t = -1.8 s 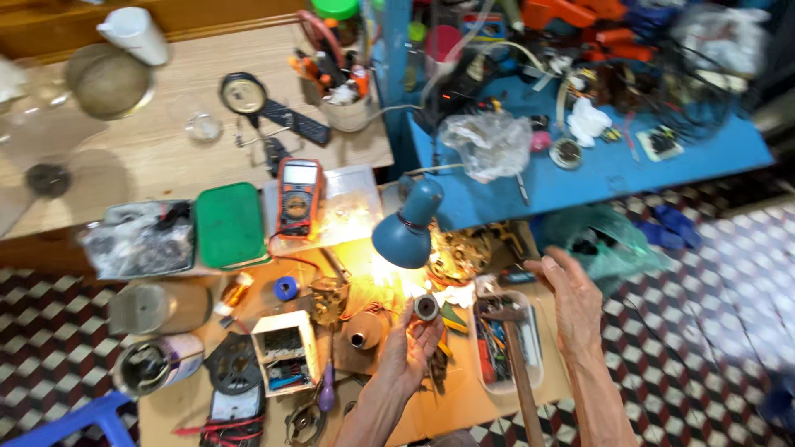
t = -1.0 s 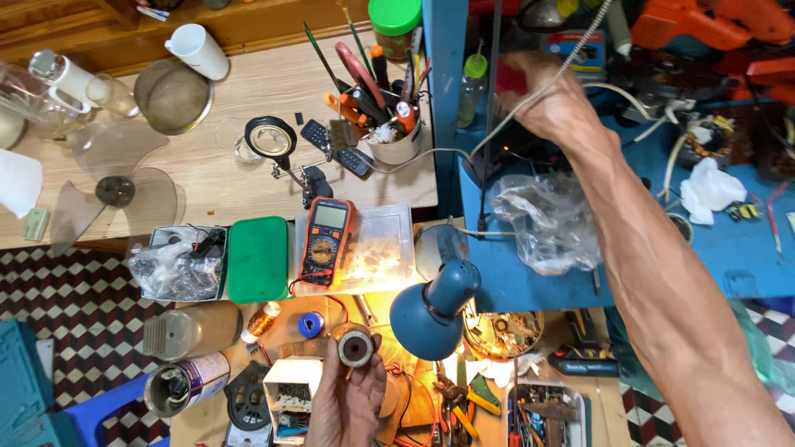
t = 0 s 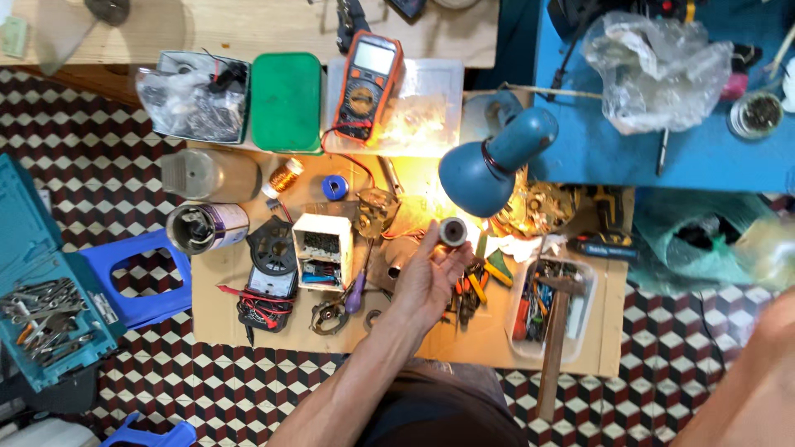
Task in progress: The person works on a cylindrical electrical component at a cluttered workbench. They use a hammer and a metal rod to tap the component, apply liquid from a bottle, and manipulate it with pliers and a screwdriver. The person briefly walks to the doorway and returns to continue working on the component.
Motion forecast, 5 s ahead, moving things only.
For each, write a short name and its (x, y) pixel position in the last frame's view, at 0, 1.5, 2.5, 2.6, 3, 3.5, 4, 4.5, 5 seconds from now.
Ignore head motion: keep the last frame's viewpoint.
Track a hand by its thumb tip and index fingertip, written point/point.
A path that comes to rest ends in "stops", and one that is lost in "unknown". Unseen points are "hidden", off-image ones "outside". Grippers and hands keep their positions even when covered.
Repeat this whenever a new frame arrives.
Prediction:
cylindrical metal component: (453, 231) (453, 264) (461, 264) (461, 265) (460, 269) stops
left hand: (432, 228)/(449, 232) (441, 255)/(445, 257) (444, 254)/(458, 257) (444, 255)/(459, 257) (444, 257)/(457, 255) (447, 258)/(464, 254) (443, 259)/(464, 255) (449, 259)/(465, 254) (446, 253)/(466, 269)

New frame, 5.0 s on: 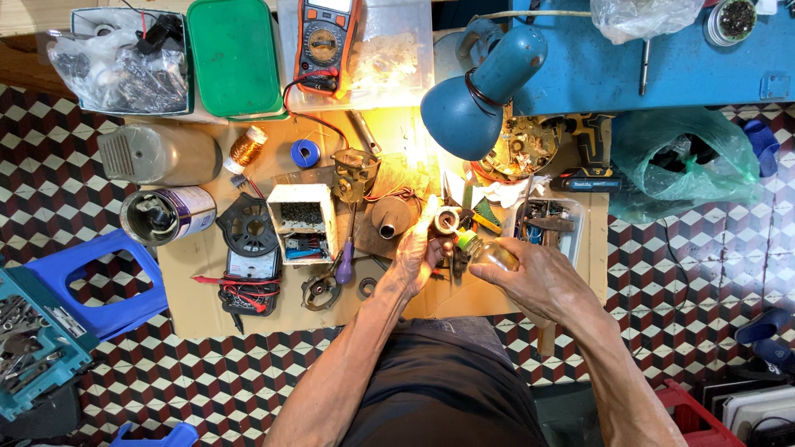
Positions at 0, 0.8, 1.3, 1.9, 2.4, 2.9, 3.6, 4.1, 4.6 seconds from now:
cylindrical metal component: (446, 221) (446, 220) (446, 220) (401, 269) (394, 282) (361, 272) (257, 288) (265, 270) (262, 271)
clear plastic bottle with green cap: (488, 252) (496, 248) (650, 39) (627, 16) stops
left hand: (430, 201)/(452, 216) (430, 200)/(454, 215) (426, 210)/(446, 212) (382, 261)/(403, 267) (375, 273)/(395, 278) (339, 268)/(365, 269) (235, 298)/(261, 281) (241, 278)/(270, 266) (237, 275)/(269, 267)
right hand: (475, 268)/(494, 252) (487, 265)/(505, 242) (626, 53)/(675, 18) (613, 130)/(655, 109) (544, 256)/(553, 241) (455, 196)/(463, 181) (424, 158)/(420, 143) (424, 256)/(425, 246) (382, 277)/(377, 275)

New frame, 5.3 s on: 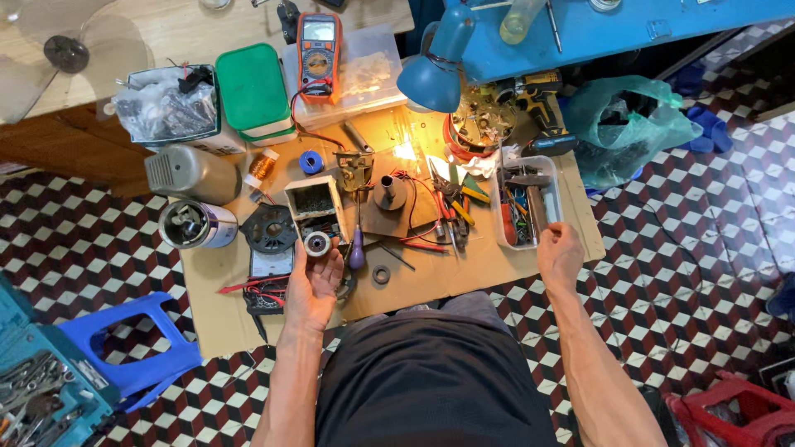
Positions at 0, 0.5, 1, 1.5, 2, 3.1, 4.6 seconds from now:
cylindrical metal component: (317, 243) (351, 263) (382, 264) (391, 244) (392, 220) (427, 196) (428, 199)
thin metal rod: hidden hidden hidden (516, 211) (533, 200) (493, 199) (490, 209)
left hand: (298, 245)/(319, 242) (333, 265)/(353, 260) (365, 266)/(382, 262) (373, 243)/(393, 243) (374, 216)/(394, 220) (409, 190)/(426, 198) (409, 194)/(429, 200)
right hand: (547, 226)/(550, 222) (522, 226)/(536, 208) (529, 225)/(534, 211) (519, 225)/(519, 228) (542, 218)/(554, 229) (496, 231)/(485, 233) (472, 229)/(471, 234)

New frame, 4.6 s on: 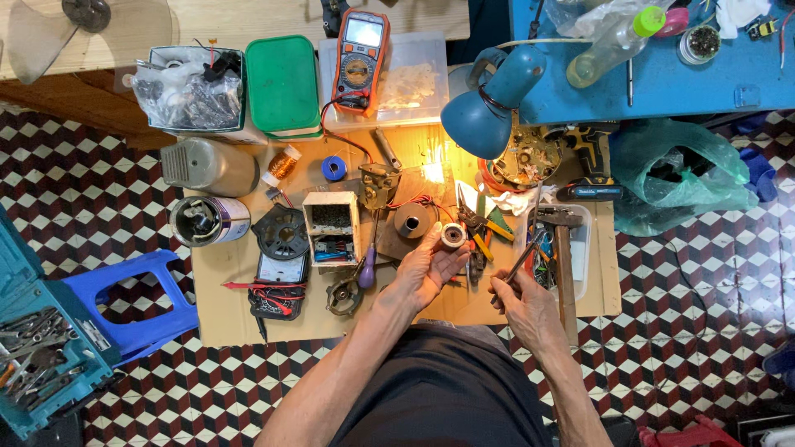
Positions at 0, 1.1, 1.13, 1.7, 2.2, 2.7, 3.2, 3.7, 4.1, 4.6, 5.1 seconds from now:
cylindrical metal component: (453, 235) (455, 235) (456, 235) (447, 236) (447, 238) (449, 240) (452, 240) (453, 242) (429, 222) (408, 213) (412, 221)
thin metal rod: (519, 263) (481, 251) (483, 248) (494, 243) (492, 248) (494, 251) (502, 258) (504, 256) (498, 254) (492, 253) (492, 251)
left hand: (435, 227)/(454, 234) (436, 227)/(458, 235) (437, 226)/(458, 236) (428, 227)/(448, 235) (427, 229)/(448, 236) (437, 230)/(447, 236) (465, 254)/(443, 225) (465, 256)/(441, 221) (440, 235)/(416, 201) (420, 227)/(396, 192) (424, 232)/(401, 198)
right hand: (496, 282)/(494, 283) (475, 257)/(471, 250) (475, 256)/(469, 249) (472, 254)/(461, 252) (469, 261)/(461, 258) (471, 264)/(460, 263) (480, 268)/(470, 268) (481, 269)/(472, 267) (477, 267)/(469, 266) stops

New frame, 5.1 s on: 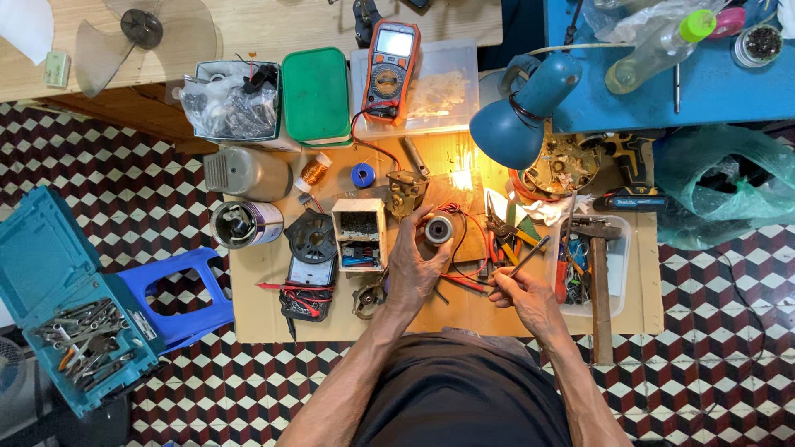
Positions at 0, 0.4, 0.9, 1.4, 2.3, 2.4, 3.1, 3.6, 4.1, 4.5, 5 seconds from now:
cylindrical metal component: (439, 230) (439, 233) (440, 232) (439, 234) (421, 237) (420, 235) (441, 230) (443, 231) (446, 232) (427, 227) (436, 231)
thin metal rod: (522, 262) (515, 263) (509, 262) (489, 261) (504, 251) (514, 278) (498, 232) (486, 236) (471, 224) (433, 212) (440, 217)
left hand: (450, 242)/(428, 207) (452, 245)/(433, 212) (453, 247)/(436, 213) (454, 248)/(435, 214) (411, 227)/(423, 231) (406, 225)/(421, 232) (426, 218)/(435, 226) (430, 220)/(437, 233) (431, 223)/(441, 225) (441, 244)/(429, 214) (450, 243)/(438, 226)
right hand: (502, 275)/(494, 273) (498, 277)/(490, 275) (492, 278)/(485, 276) (479, 278)/(475, 280) (516, 288)/(508, 269) (521, 283)/(500, 272) (493, 230)/(489, 223) (479, 241)/(478, 230) (459, 233)/(459, 221) (423, 219)/(444, 218) (431, 225)/(451, 226)

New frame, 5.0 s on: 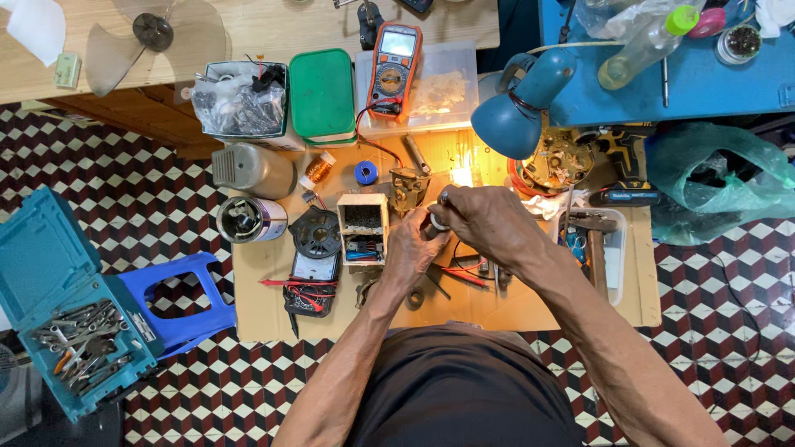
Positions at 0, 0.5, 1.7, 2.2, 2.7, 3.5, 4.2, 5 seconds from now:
thin metal rod: (442, 204) (445, 209) (436, 214) (431, 211) (439, 203) (431, 195) (431, 190) (434, 187)
hammer with wooden handle: (596, 268) (596, 268) (590, 264) (587, 268) (597, 262) (492, 207) (526, 196) (516, 189)
left hand: (451, 234)/(439, 217) (453, 236)/(438, 200) (445, 215)/(443, 202) (440, 216)/(434, 197) (444, 206)/(444, 184) (443, 198)/(444, 183) (439, 205)/(434, 196) (440, 205)/(434, 190)
right hand: (435, 210)/(453, 212) (438, 216)/(449, 215) (578, 266)/(602, 251) (575, 269)/(597, 250) (585, 273)/(589, 263) (506, 239)/(498, 195) (533, 227)/(530, 176) (528, 220)/(520, 171)

